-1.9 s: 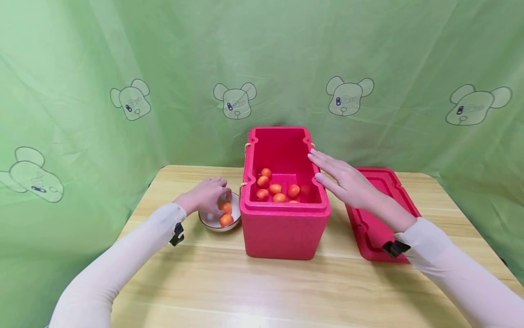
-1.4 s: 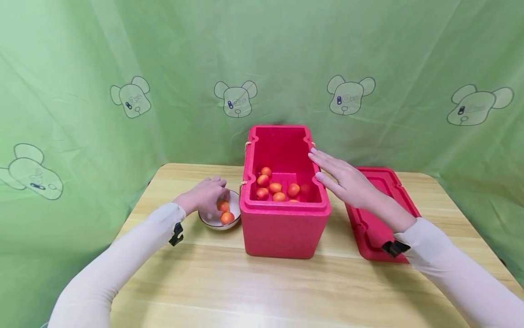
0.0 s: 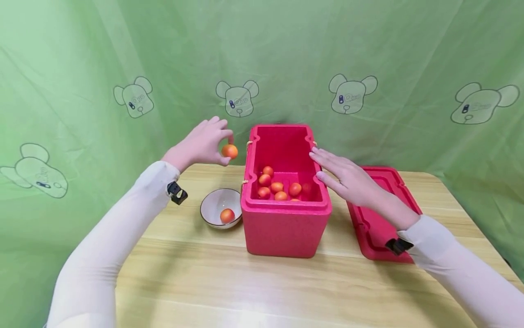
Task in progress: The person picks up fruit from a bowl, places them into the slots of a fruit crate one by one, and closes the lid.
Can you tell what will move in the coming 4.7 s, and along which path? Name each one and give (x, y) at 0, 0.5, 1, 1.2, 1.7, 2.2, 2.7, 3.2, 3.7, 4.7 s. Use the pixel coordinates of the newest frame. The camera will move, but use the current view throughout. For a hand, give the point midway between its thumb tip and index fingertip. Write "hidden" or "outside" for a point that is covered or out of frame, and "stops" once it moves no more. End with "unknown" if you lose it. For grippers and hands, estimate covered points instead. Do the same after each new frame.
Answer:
small orange fruit: (230, 151) (250, 141) (268, 137) (278, 137) (297, 146) (302, 155) (301, 158) hidden hidden hidden
left hand: (243, 153) (263, 142) (282, 139) (291, 140) (311, 148) (316, 155) (317, 159) (313, 159) (298, 146) (242, 174)

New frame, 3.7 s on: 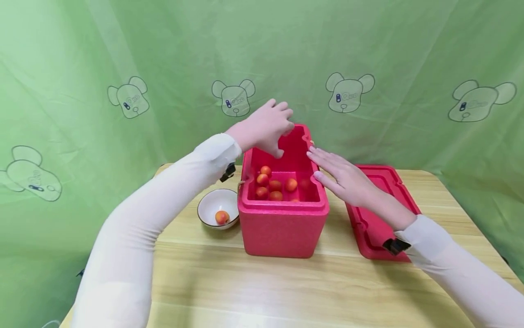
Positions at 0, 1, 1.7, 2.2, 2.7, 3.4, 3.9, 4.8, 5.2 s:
small orange fruit: (222, 218) (222, 218) (222, 218) (223, 215) (226, 211) (226, 209) (220, 189) (263, 131) (291, 127)
left hand: (295, 146) (239, 174) (236, 210) (237, 211) (240, 211) (241, 209) (234, 189) (273, 132) (301, 128)

